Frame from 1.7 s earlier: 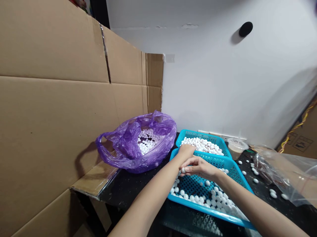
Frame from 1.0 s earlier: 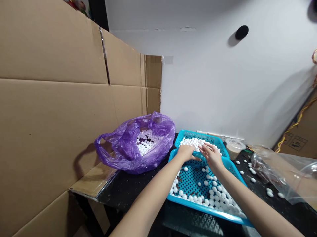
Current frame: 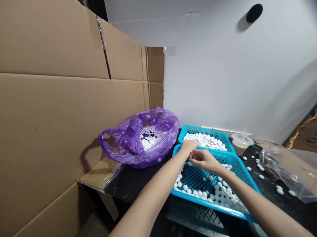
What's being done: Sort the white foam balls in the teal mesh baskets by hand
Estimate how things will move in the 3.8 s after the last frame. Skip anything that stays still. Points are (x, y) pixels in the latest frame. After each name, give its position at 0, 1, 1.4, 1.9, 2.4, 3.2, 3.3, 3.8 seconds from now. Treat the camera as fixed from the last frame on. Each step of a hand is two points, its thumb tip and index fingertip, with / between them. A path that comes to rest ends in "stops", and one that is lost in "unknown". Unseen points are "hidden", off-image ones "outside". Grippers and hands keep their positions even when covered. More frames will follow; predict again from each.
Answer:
left hand: (197, 149)/(195, 149) (207, 156)/(196, 149) stops
right hand: (190, 161)/(190, 161) (189, 181)/(188, 180) (190, 187)/(188, 186) (189, 190)/(188, 187) (187, 191)/(189, 187) (187, 191)/(189, 178) (187, 191)/(188, 178) (184, 177)/(186, 179)

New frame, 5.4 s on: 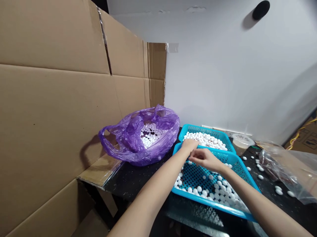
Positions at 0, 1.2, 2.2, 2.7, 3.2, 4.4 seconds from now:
right hand: (190, 158)/(191, 160) (187, 169)/(185, 170) (196, 185)/(190, 180) (195, 188)/(191, 182) (196, 188)/(191, 183) (193, 192)/(191, 183)

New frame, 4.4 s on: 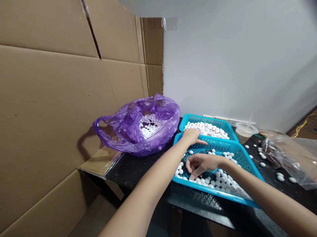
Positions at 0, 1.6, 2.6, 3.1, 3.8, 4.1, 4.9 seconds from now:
left hand: (208, 144)/(198, 136) (200, 140)/(196, 137) (201, 139)/(196, 137) (208, 143)/(197, 137) stops
right hand: (193, 181)/(191, 172) (193, 159)/(190, 156) (191, 150)/(190, 150) (187, 168)/(187, 166) (201, 174)/(199, 175) (200, 175)/(199, 176) (199, 176)/(199, 177)

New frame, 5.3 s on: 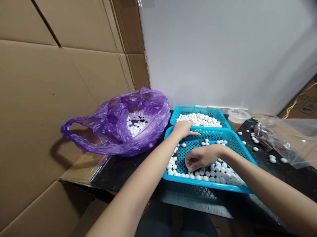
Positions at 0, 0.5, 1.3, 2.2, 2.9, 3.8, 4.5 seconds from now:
left hand: (200, 135)/(190, 129) (201, 135)/(189, 129) (200, 135)/(189, 129) (195, 133)/(189, 129) (187, 129)/(188, 128) (200, 134)/(188, 129) (200, 134)/(189, 129)
right hand: (190, 172)/(192, 172) (189, 173)/(190, 174) (186, 170)/(188, 173) (195, 122)/(195, 121) (184, 146)/(181, 146) (182, 151)/(181, 152) (187, 155)/(184, 155)

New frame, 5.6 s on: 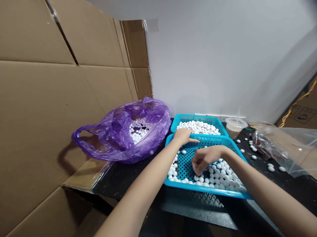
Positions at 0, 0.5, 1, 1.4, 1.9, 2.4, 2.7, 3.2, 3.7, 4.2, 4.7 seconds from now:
white foam ball: hidden hidden hidden hidden hidden hidden hidden hidden (194, 162) (208, 126) hidden
left hand: (201, 142)/(190, 136) (201, 142)/(190, 136) (201, 142)/(190, 136) (201, 142)/(190, 136) (201, 141)/(190, 136) (201, 141)/(190, 136) (201, 141)/(190, 136) (201, 142)/(190, 136) (199, 141)/(188, 135) (197, 140)/(188, 135) (190, 137)/(188, 135)
right hand: (200, 176)/(200, 177) (200, 176)/(200, 178) (198, 176)/(200, 178) (199, 176)/(201, 177) (198, 175)/(199, 176) (198, 176)/(200, 176) (199, 175)/(200, 177) (200, 176)/(199, 179) (198, 173)/(198, 175) (203, 124)/(200, 123) (189, 146)/(187, 146)

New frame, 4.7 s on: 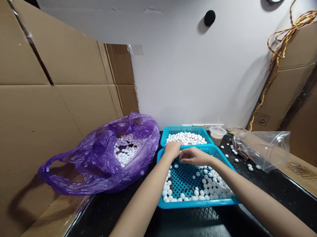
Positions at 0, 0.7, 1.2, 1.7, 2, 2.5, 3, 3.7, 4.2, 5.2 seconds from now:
left hand: (183, 150)/(180, 148) (192, 152)/(181, 149) (193, 153)/(182, 150) stops
right hand: (182, 160)/(181, 161) (183, 186)/(181, 184) (186, 195)/(184, 191) (187, 189)/(184, 190) (187, 191)/(185, 191) (188, 191)/(181, 191) (190, 193)/(187, 192) (187, 194)/(187, 197) (187, 196)/(188, 197) (188, 202)/(186, 192)

